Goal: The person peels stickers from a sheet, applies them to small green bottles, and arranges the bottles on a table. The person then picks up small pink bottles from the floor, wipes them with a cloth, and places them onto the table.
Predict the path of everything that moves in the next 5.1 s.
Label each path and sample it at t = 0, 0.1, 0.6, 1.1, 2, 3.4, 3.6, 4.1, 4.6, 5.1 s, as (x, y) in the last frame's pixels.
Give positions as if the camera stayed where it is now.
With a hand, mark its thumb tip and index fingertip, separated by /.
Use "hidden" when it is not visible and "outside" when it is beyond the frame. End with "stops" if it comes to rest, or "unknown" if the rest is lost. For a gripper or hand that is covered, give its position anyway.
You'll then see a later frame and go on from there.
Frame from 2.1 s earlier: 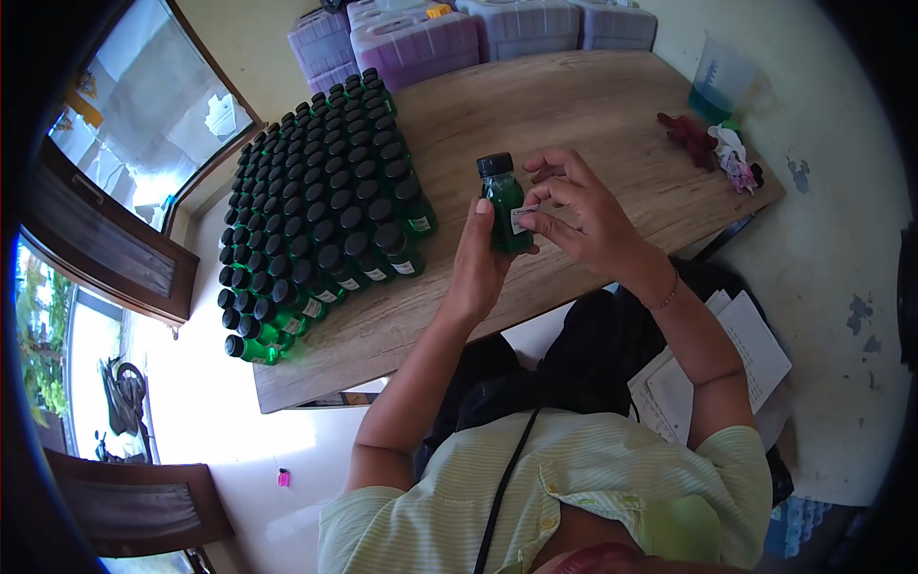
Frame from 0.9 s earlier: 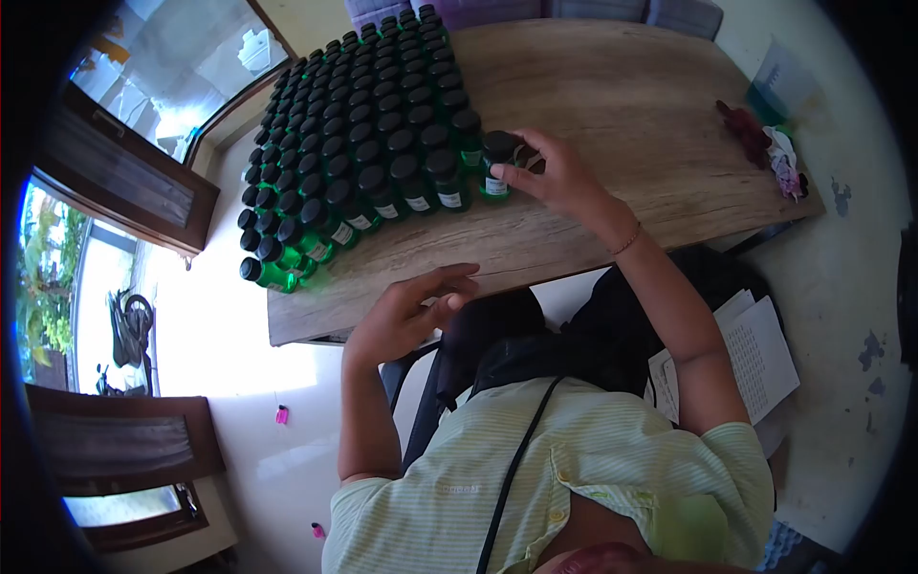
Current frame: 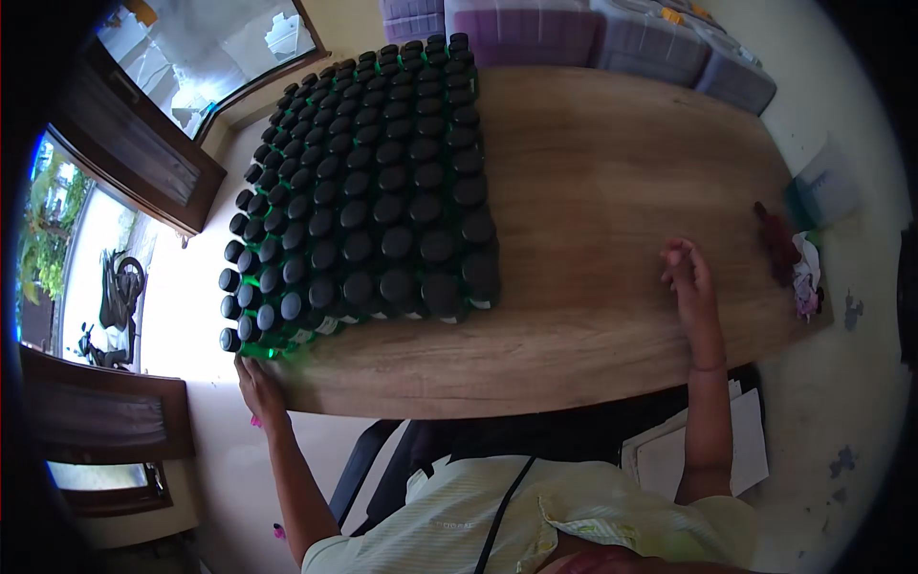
left hand: (246, 354)/(243, 345) (249, 360)/(243, 353) (258, 367)/(256, 366) (263, 366)/(260, 370) (262, 365)/(262, 368) (288, 545)/(279, 535) (312, 566)/(298, 549) (309, 571)/(296, 554) (302, 550)/(299, 540) (192, 470)/(195, 468)
right hand: (672, 251)/(668, 242) (677, 244)/(672, 237) (667, 227)/(666, 222) (651, 242)/(651, 227) (649, 246)/(647, 228) (149, 346)/(159, 320) (143, 341)/(154, 318) (158, 343)/(166, 326) (165, 339)/(174, 329) (265, 384)/(272, 379)

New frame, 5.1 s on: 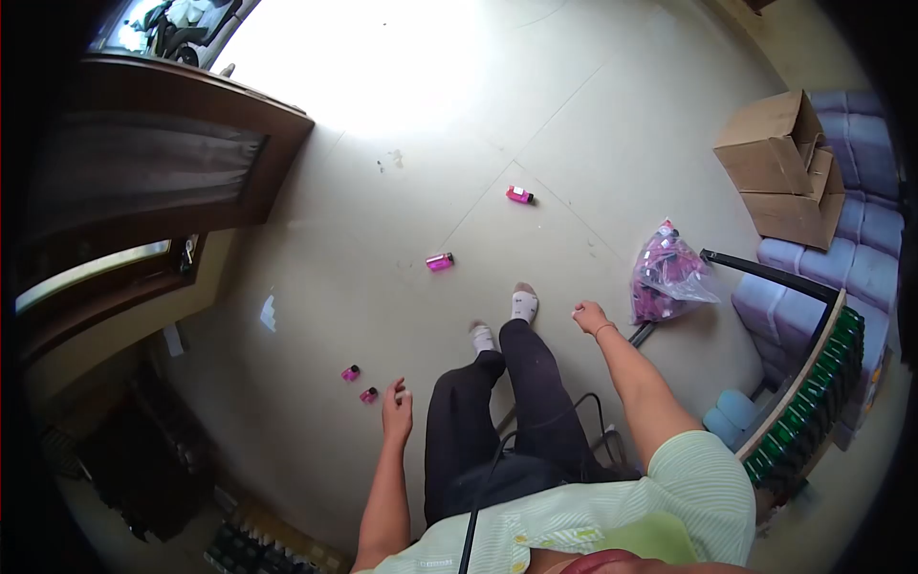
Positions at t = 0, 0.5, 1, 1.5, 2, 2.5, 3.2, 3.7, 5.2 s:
small pink bottle with black cap: (521, 195) (514, 193) (447, 289) (373, 379) (367, 392) (362, 391) (340, 389) hidden (772, 430)
small pink bottle with black cap: (440, 261) (440, 261) (440, 261) (440, 261) (442, 285) (444, 306) (453, 343) (590, 446) (759, 540)
small pink bottle with black cap: (350, 373) (350, 373) (350, 373) (350, 373) (350, 373) (350, 373) (345, 381) (300, 434) (780, 449)
small pink bottle with black cap: (369, 395) (369, 395) (369, 395) (369, 395) (369, 395) (363, 396) (346, 390) hidden (772, 467)
left hand: (407, 393)/(401, 380) (353, 344)/(346, 337) (378, 347)/(367, 327) (371, 385)/(364, 375) (363, 385)/(368, 392) (358, 380)/(362, 391) (339, 377)/(342, 383) (302, 411)/(305, 403) (786, 454)/(780, 434)
right hand: (572, 315)/(577, 309) (518, 198)/(511, 179) (442, 294)/(444, 277) (400, 313)/(409, 301) (448, 283)/(446, 270) (436, 309)/(442, 294) (446, 351)/(462, 332) (589, 443)/(596, 442) (756, 550)/(756, 546)

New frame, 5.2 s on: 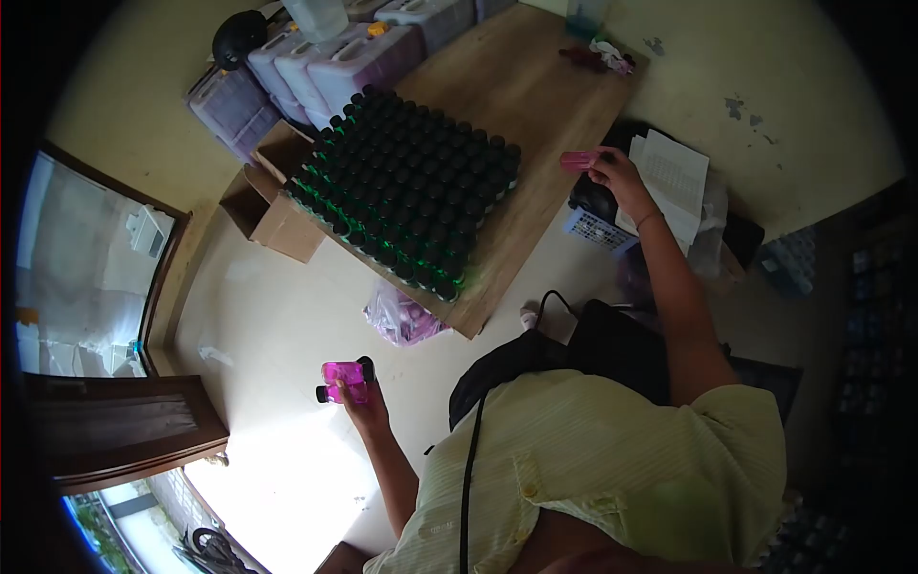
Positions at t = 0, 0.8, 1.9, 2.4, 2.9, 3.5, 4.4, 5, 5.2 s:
small pink bottle with black cap: (336, 393) (357, 287) (430, 134) (426, 90) (454, 80) (468, 87) (468, 85) (478, 91) (463, 88)
small pink bottle with black cap: (578, 161) (521, 100) (381, 88) (380, 79) stops
small pink bottle with black cap: (346, 372) (363, 265) (442, 115) (436, 69) (430, 58) (391, 83) (393, 66) stops
small pink bottle with black cap: (354, 383) (374, 249) (442, 105) (449, 79) (476, 73) (485, 83) (417, 80) (400, 85) (403, 79)
left hand: (334, 383)/(342, 368) (353, 275)/(355, 262) (442, 114)/(428, 130) (428, 74)/(429, 82) (464, 63)/(462, 74) (484, 71)/(473, 83) (486, 72)/(478, 82) (497, 82)/(476, 90) (482, 84)/(450, 93)
right hand: (593, 157)/(594, 152) (519, 92)/(521, 92) (380, 86)/(377, 82) (428, 55)/(416, 56) (427, 55)/(423, 55) (388, 86)/(380, 81) (417, 79)/(413, 80) (406, 84)/(393, 80) (455, 76)/(439, 77)

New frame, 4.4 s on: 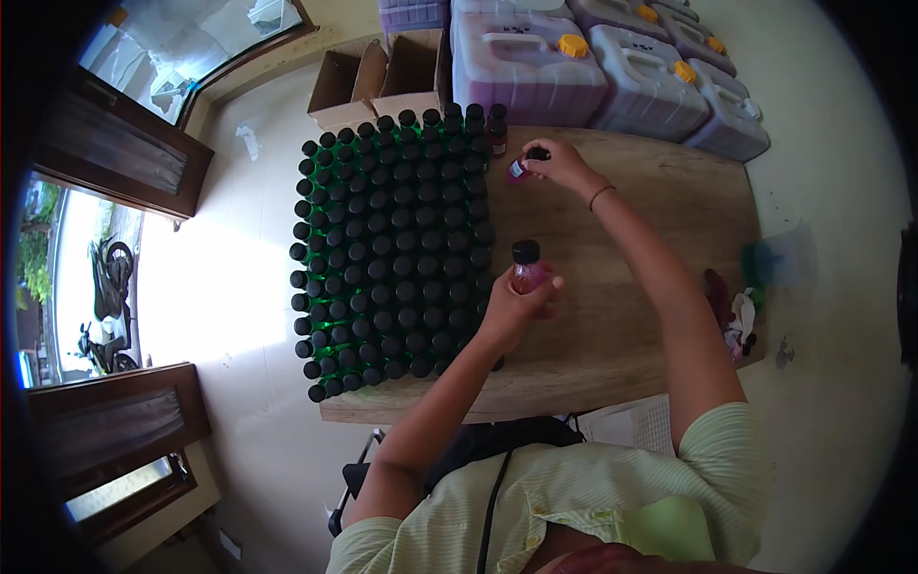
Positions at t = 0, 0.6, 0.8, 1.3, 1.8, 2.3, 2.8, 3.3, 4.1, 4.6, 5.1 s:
small pink bottle with black cap: (528, 267) (530, 285) (515, 267) (517, 180) (501, 178) (499, 173) (496, 170) hidden hidden hidden hidden
small pink bottle with black cap: (525, 164) (498, 153) (496, 158) (496, 158) hidden hidden hidden hidden hidden hidden hidden
left hand: (559, 281)/(549, 269) (556, 304)/(536, 275) (542, 283)/(508, 244) (479, 333)/(444, 282) (356, 425)/(331, 402) (348, 455)/(327, 440) (328, 441)/(313, 427) (277, 423)/(274, 412) (232, 414)/(234, 410) (231, 387)/(235, 386) (327, 281)/(332, 269)
right hand: (524, 164)/(525, 156) (504, 160)/(497, 140) (516, 251)/(508, 223) (513, 171)/(516, 151) (509, 181)/(506, 158) (498, 176)/(506, 155) (518, 187)/(537, 170) (499, 439)/(507, 430) (288, 332)/(292, 331) (345, 275)/(348, 271) (319, 326)/(320, 325)

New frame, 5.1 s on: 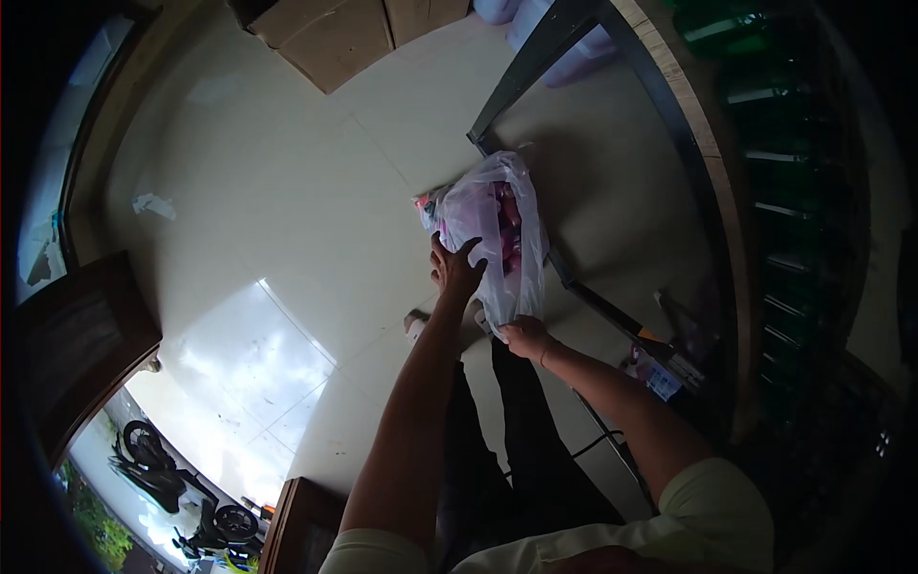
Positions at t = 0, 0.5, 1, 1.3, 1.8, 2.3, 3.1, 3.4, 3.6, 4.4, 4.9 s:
clear plastic bag of pink bottles: (488, 230) (493, 260) (490, 261) (488, 258) (489, 245) (487, 254) (487, 243) stops
small pink bottle with black cap: hidden hidden hidden (471, 245) (484, 266) (441, 290) (446, 362) (430, 378) (430, 390) (364, 423) (360, 420)
small pink bottle with black cap: hidden hidden hidden hidden hidden hidden (476, 332) (446, 334) (446, 344) (372, 392) (369, 388)
small pink bottle with black cap: hidden hidden hidden hidden hidden hidden (493, 300) (472, 361) (463, 382) (380, 416) (378, 412)
left hand: (483, 265)/(476, 242) (446, 263)/(444, 236) (451, 271)/(459, 249) (434, 265)/(440, 248) (501, 274)/(490, 273) (457, 296)/(449, 281) (451, 362)/(475, 340) (447, 379)/(453, 360) (454, 395)/(453, 374) (362, 426)/(382, 406) (361, 423)/(379, 404)
right hand: (505, 335)/(503, 334) (491, 281)/(489, 280) (472, 227)/(477, 209) (471, 251)/(468, 234) (491, 309)/(486, 303) (495, 246)/(501, 218) (492, 326)/(486, 309) (473, 375)/(468, 345) (468, 351)/(469, 359) (490, 228)/(494, 204) (491, 210)/(504, 198)

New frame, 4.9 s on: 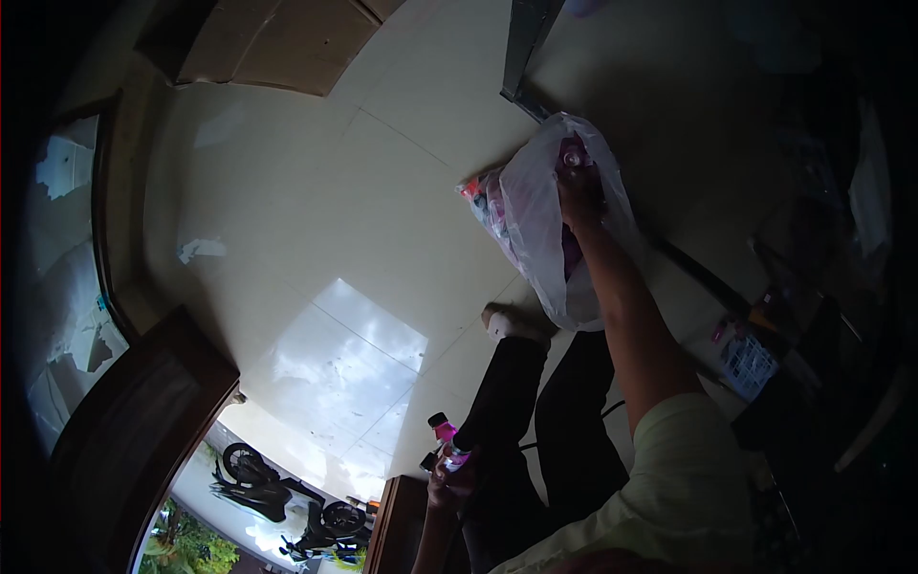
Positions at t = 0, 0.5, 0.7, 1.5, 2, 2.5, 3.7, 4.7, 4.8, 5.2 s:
small pink bottle with black cap: (438, 466) (471, 485) (457, 532) hidden hidden hidden hidden hidden hidden hidden
small pink bottle with black cap: (443, 429) (478, 459) (510, 502) hidden hidden hidden hidden hidden hidden hidden
small pink bottle with black cap: (456, 455) (495, 468) (475, 509) hidden hidden hidden hidden hidden hidden hidden
small pink bottle with black cap: hidden (608, 293) outside hidden hidden hidden hidden hidden hidden hidden
small pink bottle with black cap: hidden (613, 253) (657, 520) hidden hidden hidden hidden hidden hidden hidden
left hand: (438, 473)/(457, 442) (474, 485)/(491, 452) (449, 535)/(472, 494) unknown
right hand: (552, 182)/(565, 164) (605, 276)/(616, 241) outside/(695, 495) unknown

